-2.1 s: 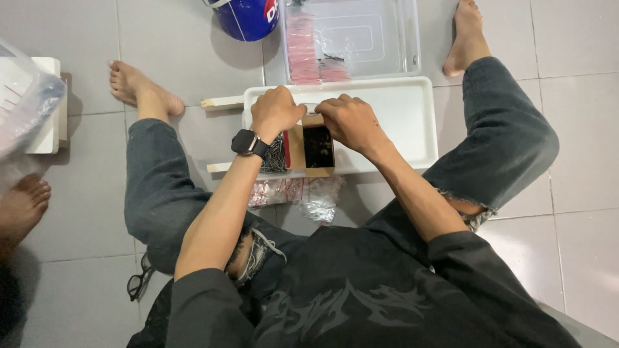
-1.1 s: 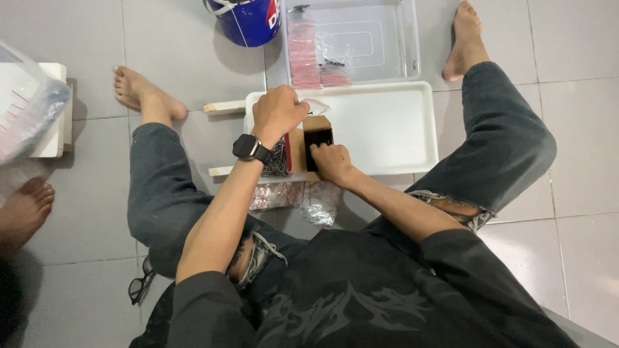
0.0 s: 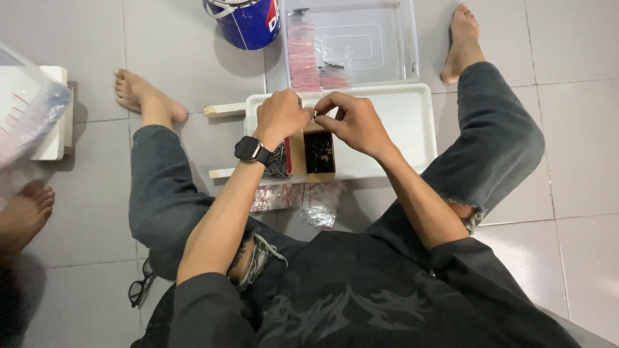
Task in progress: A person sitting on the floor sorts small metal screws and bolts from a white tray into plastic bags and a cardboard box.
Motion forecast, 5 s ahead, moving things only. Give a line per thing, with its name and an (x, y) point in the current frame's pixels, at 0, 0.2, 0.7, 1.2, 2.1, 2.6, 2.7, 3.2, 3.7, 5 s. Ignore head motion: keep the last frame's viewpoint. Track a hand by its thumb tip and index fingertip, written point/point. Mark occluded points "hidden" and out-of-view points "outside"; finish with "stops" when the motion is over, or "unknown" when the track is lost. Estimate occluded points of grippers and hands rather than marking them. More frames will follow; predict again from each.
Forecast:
right hand: (320, 121)/(318, 113) (322, 117)/(317, 110) (325, 113)/(320, 110) (324, 115)/(323, 111) (343, 147)/(343, 147) (325, 162)/(323, 157) (325, 162)/(321, 156) (323, 165)/(319, 159) (322, 158)/(319, 154) (339, 97)/(326, 85)

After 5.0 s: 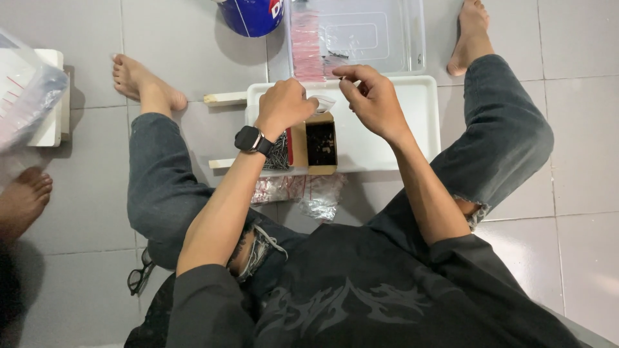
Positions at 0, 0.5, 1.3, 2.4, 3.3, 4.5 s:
right hand: (345, 86)/(333, 73) (332, 96)/(325, 93) (333, 106)/(326, 85) (359, 89)/(360, 79) (328, 153)/(327, 153) (341, 96)/(339, 92)

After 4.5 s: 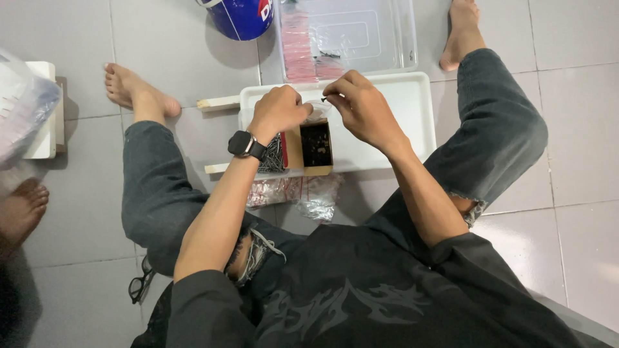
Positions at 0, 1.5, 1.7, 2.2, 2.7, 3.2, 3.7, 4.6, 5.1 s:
right hand: (329, 97)/(327, 94) (325, 106)/(317, 98) (340, 97)/(334, 91) (320, 153)/(315, 143) (317, 162)/(312, 156) (323, 158)/(319, 152) (324, 160)/(321, 156) (325, 154)/(317, 148) (327, 157)/(322, 155)

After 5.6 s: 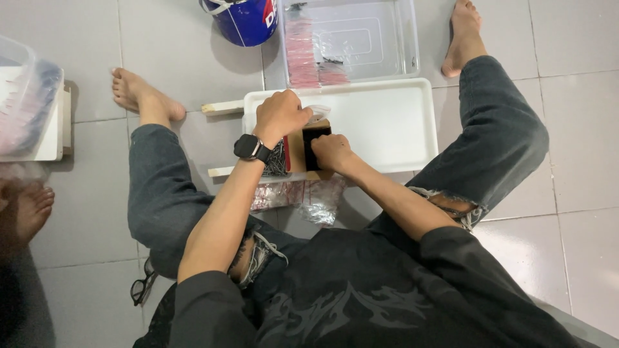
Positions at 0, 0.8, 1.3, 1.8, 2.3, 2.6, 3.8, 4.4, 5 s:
small clear zip bag with red seal: (318, 112) (310, 115) (314, 113) (315, 111) (323, 105) (333, 92) (333, 87) (323, 94) (326, 102)
left hand: (306, 112)/(296, 124) (304, 111)/(295, 121) (306, 111)/(296, 120) (306, 109)/(296, 118) (315, 99)/(299, 111) (330, 118)/(332, 106) (325, 102)/(328, 97) (322, 83)/(324, 80) (329, 88)/(328, 88)
right hand: (326, 155)/(325, 152) (309, 107)/(309, 104) (322, 108)/(322, 103) (327, 110)/(316, 108) (329, 114)/(336, 110) (342, 94)/(343, 93) (350, 74)/(348, 73) (336, 86)/(335, 87) (328, 95)/(331, 94)

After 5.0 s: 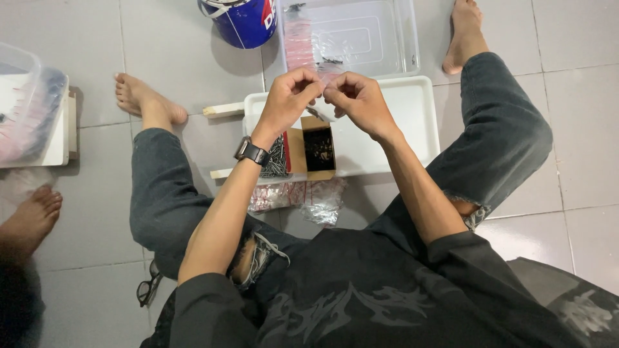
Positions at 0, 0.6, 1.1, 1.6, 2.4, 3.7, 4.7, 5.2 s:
small clear zip bag with red seal: (322, 101) (322, 101) (319, 97) (332, 93) (321, 59) (317, 62) (333, 63) (333, 63)
left hand: (325, 86)/(324, 87) (318, 85)/(320, 85) (309, 78)/(310, 78) (332, 119)/(330, 100) (314, 151)/(307, 140) (310, 150)/(302, 139) (284, 140)/(282, 111) (283, 141)/(286, 111)
right hand: (324, 93)/(327, 93) (322, 98)/(324, 98) (332, 86)/(331, 75) (334, 86)/(336, 89) (334, 68)/(328, 67) (313, 64)/(316, 61) (329, 206)/(331, 198) (328, 202)/(327, 209)

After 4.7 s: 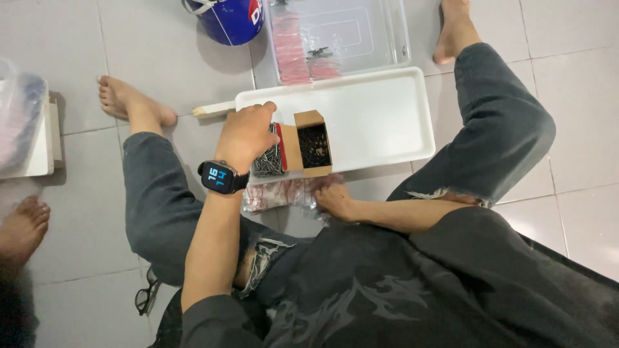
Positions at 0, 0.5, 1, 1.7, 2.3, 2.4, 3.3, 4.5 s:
small clear zip bag with red seal: hidden hidden (312, 204) (316, 107) (307, 109) (308, 114) (300, 108) (300, 104)
left hand: (275, 139)/(271, 109) (274, 140)/(275, 108) (278, 138)/(278, 108) (290, 109)/(298, 95) (300, 112)/(301, 84) (305, 117)/(306, 92) (291, 103)/(289, 76) (293, 103)/(286, 68)
right hand: (324, 201)/(326, 193) (323, 198)/(322, 205) (319, 210)/(322, 208) (331, 104)/(331, 110) (301, 97)/(315, 102) (305, 107)/(316, 113) (306, 97)/(308, 106) (306, 105)/(304, 112)

